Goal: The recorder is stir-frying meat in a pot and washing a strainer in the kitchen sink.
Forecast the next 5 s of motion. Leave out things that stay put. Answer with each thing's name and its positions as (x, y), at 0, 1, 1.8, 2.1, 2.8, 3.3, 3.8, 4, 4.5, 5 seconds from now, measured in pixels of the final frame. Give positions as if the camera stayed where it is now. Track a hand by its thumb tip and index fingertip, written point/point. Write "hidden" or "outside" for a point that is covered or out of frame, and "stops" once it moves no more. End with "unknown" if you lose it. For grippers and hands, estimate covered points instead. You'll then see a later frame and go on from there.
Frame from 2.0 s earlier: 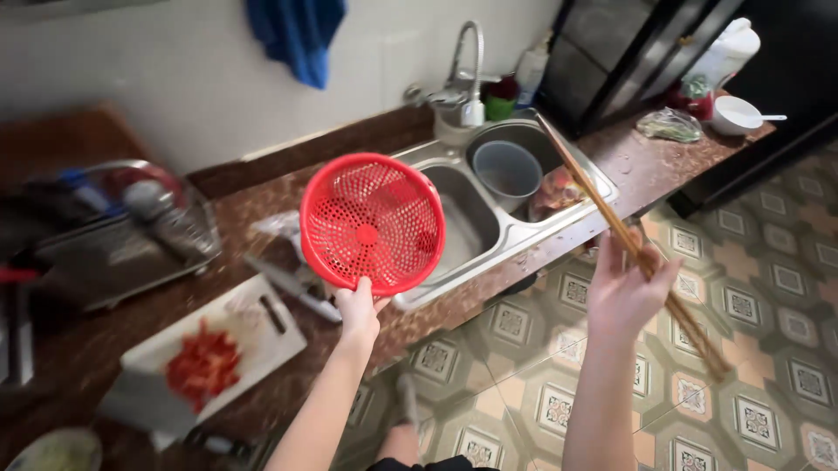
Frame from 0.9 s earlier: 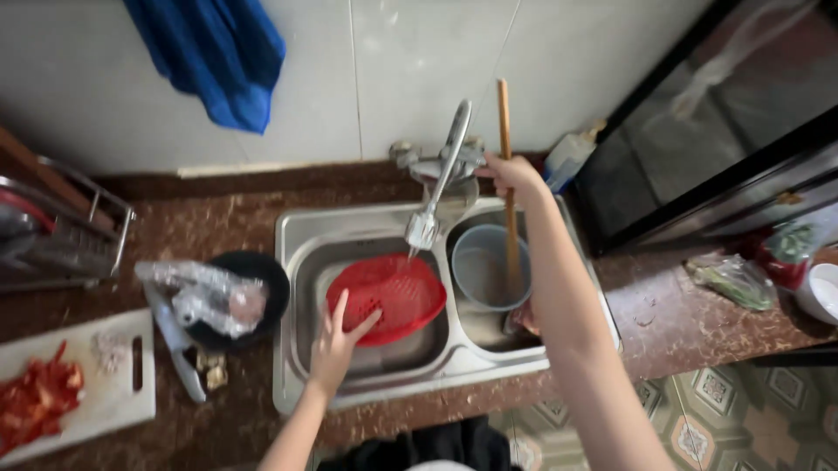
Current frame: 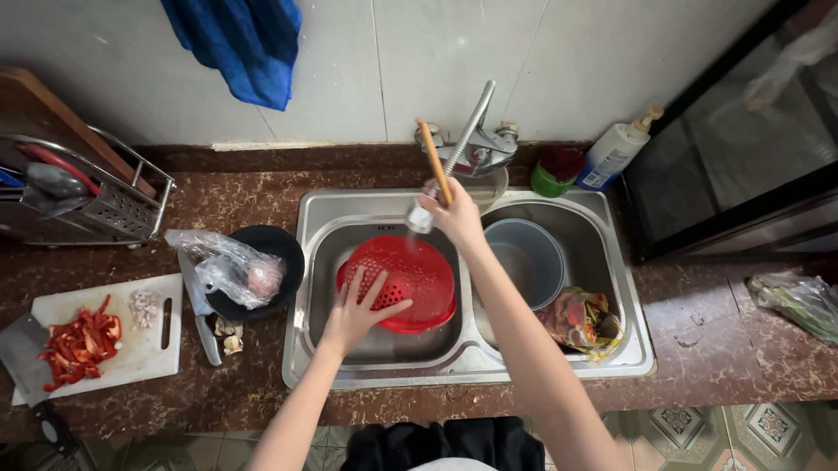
red plastic strainer: (397, 284) (386, 274) (356, 291) (363, 293) (328, 284) (281, 295) (261, 298) (257, 298) (222, 298) (207, 281)
pair of long wooden chopsticks: (448, 199) (562, 282) (573, 265) (579, 297) (535, 273) (502, 259) (477, 290) (459, 280) (428, 302) (435, 297)
blue-grey plastic bowl: (522, 264) (522, 264) (522, 249) (517, 260) (492, 313) (435, 274) (405, 287) (399, 293) (368, 278) (365, 277)
left hand: (365, 301)/(410, 297) (357, 302)/(352, 289) (341, 334)/(312, 316) (347, 333)/(306, 310) (324, 338)/(287, 304) (277, 362)/(223, 338) (262, 372)/(206, 358) (259, 371)/(197, 358) (241, 376)/(188, 375) (231, 365)/(180, 364)
right hand: (420, 201)/(429, 190) (546, 281)/(552, 294) (562, 269)/(584, 238) (537, 257)/(546, 217) (460, 259)/(466, 251) (484, 261)/(480, 254) (456, 276)/(451, 256) (442, 280)/(439, 252) (414, 295)/(370, 288) (415, 289)/(368, 295)

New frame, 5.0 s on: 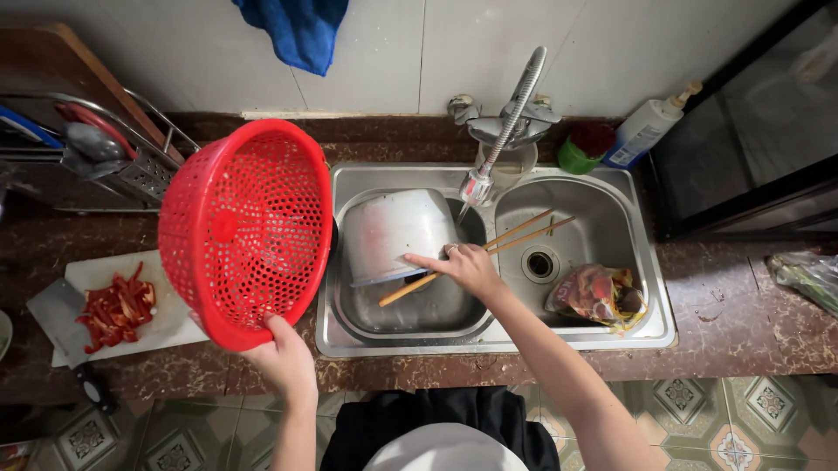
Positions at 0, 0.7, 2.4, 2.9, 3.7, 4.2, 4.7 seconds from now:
red plastic strainer: (246, 233) (303, 235) hidden hidden hidden hidden hidden
pair of long wooden chopsticks: (471, 258) (466, 256) hidden hidden outside outside outside
blue-grey plastic bowl: (399, 237) (421, 271) hidden hidden hidden hidden hidden
left hand: (270, 316)/(221, 312) (314, 310)/(263, 300) unknown
right hand: (449, 250)/(405, 253) (460, 261)/(460, 238) unknown

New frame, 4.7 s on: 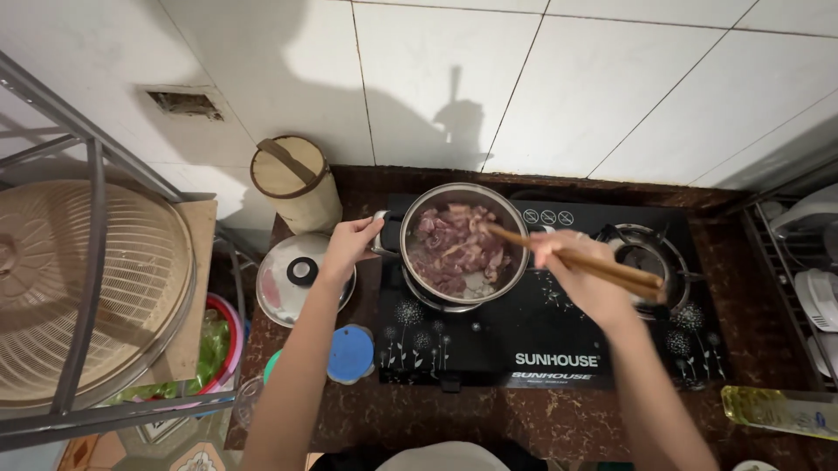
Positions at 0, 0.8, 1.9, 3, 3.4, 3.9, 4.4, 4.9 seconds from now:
pair of long wooden chopsticks: (574, 259) (565, 273) (549, 243) (565, 215) (566, 258) (597, 263) (599, 248) (567, 267)
right hand: (534, 252)/(536, 264) (526, 268)/(529, 283) (506, 241)/(506, 251) (521, 231)/(530, 246) (523, 262)/(542, 272) (541, 275)/(560, 289) (544, 246)/(557, 263) (520, 270)/(537, 283)

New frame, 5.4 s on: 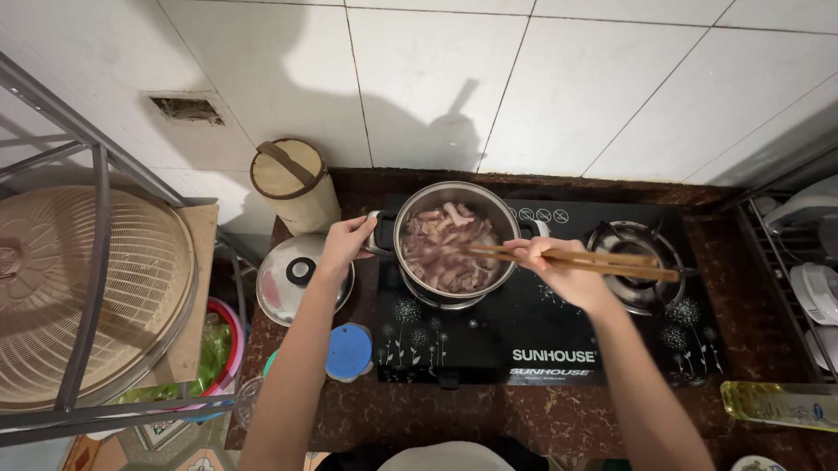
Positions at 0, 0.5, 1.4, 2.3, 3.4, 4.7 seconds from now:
pair of long wooden chopsticks: (571, 260) (602, 267) (601, 293) (566, 257) (602, 248) (556, 251)
right hand: (517, 257)/(532, 271) (528, 264)/(538, 279) (562, 266)/(560, 275) (513, 260)/(508, 261) (534, 267)/(546, 279) (510, 242)/(516, 259)

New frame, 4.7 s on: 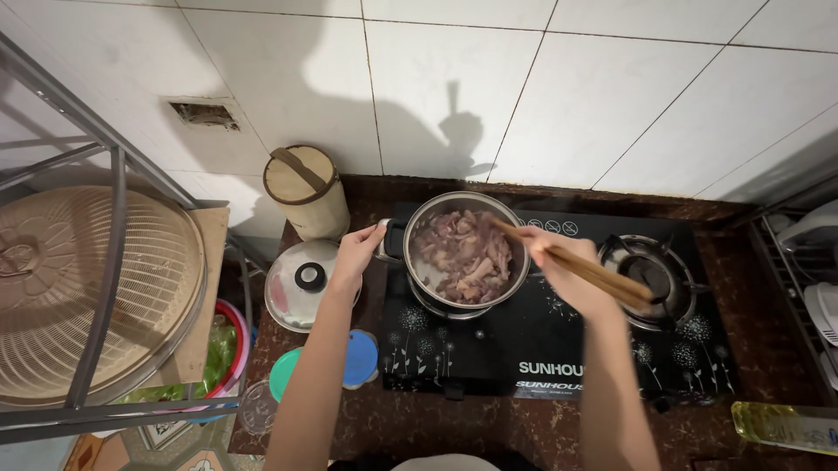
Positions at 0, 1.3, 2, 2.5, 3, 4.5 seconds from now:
pair of long wooden chopsticks: (571, 262) (564, 261) (553, 250) (560, 273) (536, 293) (561, 236)
right hand: (525, 250)/(530, 267) (518, 273)/(546, 280) (509, 253)/(530, 268) (520, 260)/(520, 274) (500, 289)/(509, 303) (514, 255)/(522, 267)

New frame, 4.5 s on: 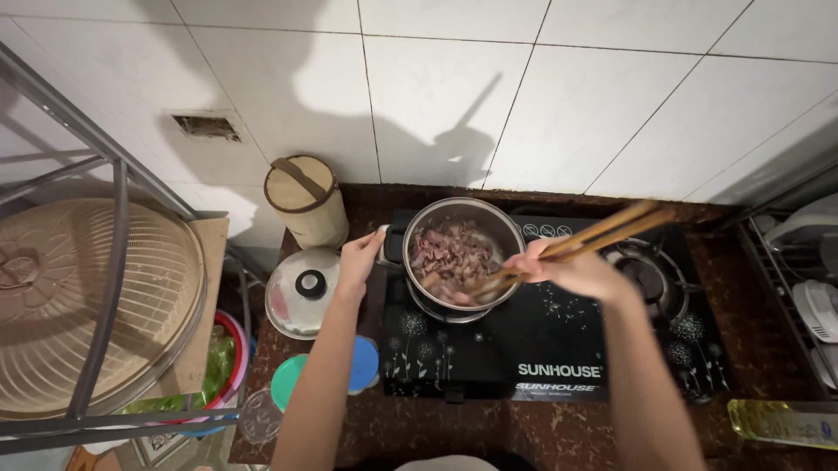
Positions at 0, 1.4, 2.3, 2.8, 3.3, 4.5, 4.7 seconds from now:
pair of long wooden chopsticks: (566, 249) (570, 238) (580, 247) (574, 282) (584, 316) (560, 277) (582, 268)
right hand: (520, 267)/(528, 279) (519, 243)/(532, 256) (538, 245)/(547, 257) (527, 280)/(533, 297) (525, 302)/(526, 317) (516, 280)/(528, 292) (534, 262)/(537, 275)

